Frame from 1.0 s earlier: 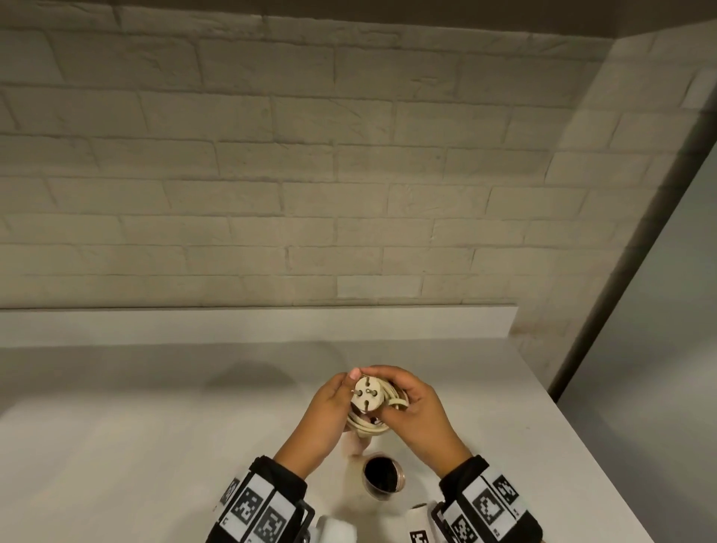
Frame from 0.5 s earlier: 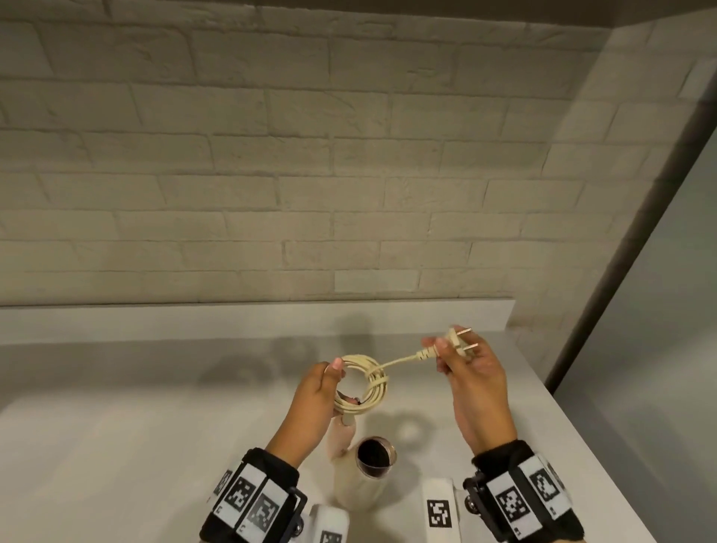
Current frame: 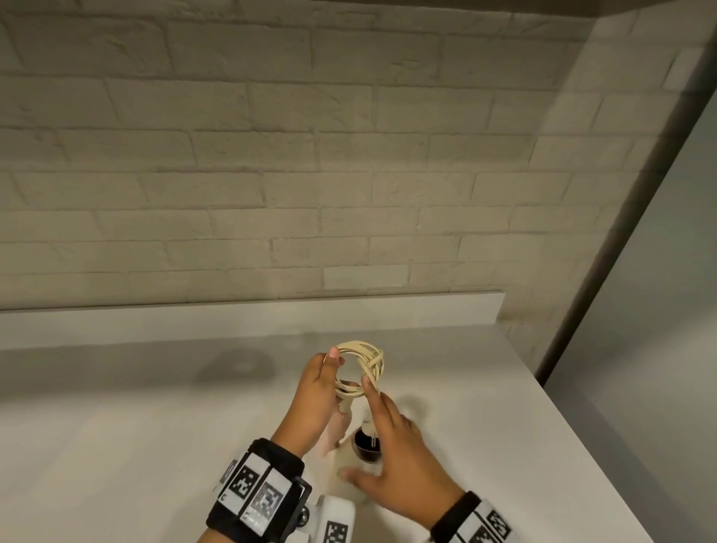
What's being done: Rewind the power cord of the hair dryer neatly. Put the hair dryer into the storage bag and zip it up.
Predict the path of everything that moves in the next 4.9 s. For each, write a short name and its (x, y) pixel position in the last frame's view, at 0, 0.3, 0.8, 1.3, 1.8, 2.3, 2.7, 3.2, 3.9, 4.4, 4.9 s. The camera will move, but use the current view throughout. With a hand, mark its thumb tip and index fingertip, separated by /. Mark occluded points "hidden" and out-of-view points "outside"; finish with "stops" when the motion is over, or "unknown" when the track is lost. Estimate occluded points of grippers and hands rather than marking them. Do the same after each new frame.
white and pink hair dryer: (353, 461) (352, 452) (367, 453) (380, 455) (392, 456) stops
cream power cord with plug: (358, 368) (364, 362) (419, 384) (458, 399) stops
clear storage bag with holographic lid: hidden hidden hidden hidden outside outside hidden hidden (303, 415) (303, 410) (298, 405)
right hand: (338, 470)/(362, 376) (352, 460)/(375, 376) unknown

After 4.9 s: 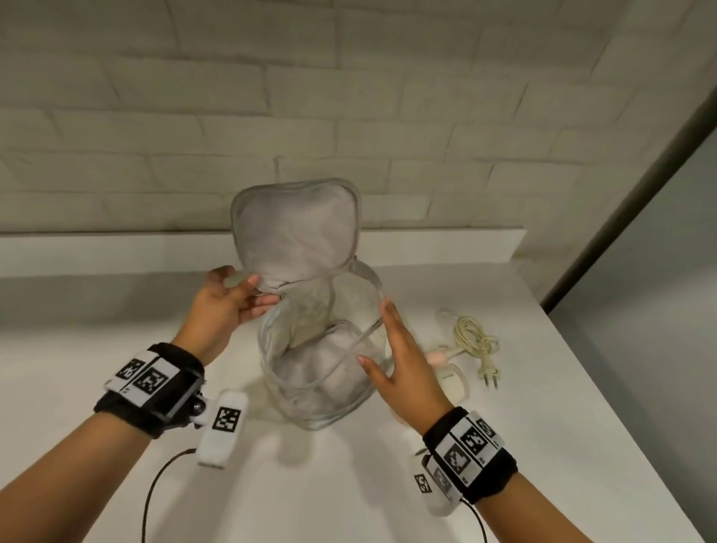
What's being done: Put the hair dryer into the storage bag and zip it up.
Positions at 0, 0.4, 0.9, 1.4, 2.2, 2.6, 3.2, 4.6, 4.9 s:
white and pink hair dryer: (447, 383) (425, 396) (437, 361) (562, 134) (331, 305) (342, 326) hidden hidden hidden
cream power cord with plug: (474, 338) (474, 338) (474, 338) (377, 264) (317, 388) (319, 401) stops
clear storage bag with holographic lid: (324, 346) (328, 348) (328, 347) (329, 350) (331, 361) (333, 361) (346, 358) (355, 370) (354, 365)
left hand: (252, 274)/(240, 265) (272, 295)/(252, 265) (271, 310)/(253, 267) (270, 314)/(251, 274) (273, 302)/(251, 273) (280, 304)/(277, 274) (291, 310)/(305, 308) (269, 356)/(271, 365) (322, 407)/(317, 409)
right hand: (358, 354)/(385, 299) (442, 438)/(413, 354) (445, 395)/(433, 320) (501, 199)/(478, 155) (319, 336)/(337, 285) (350, 314)/(340, 268) (421, 259)/(404, 266) (385, 287)/(422, 306) (388, 283)/(421, 305)

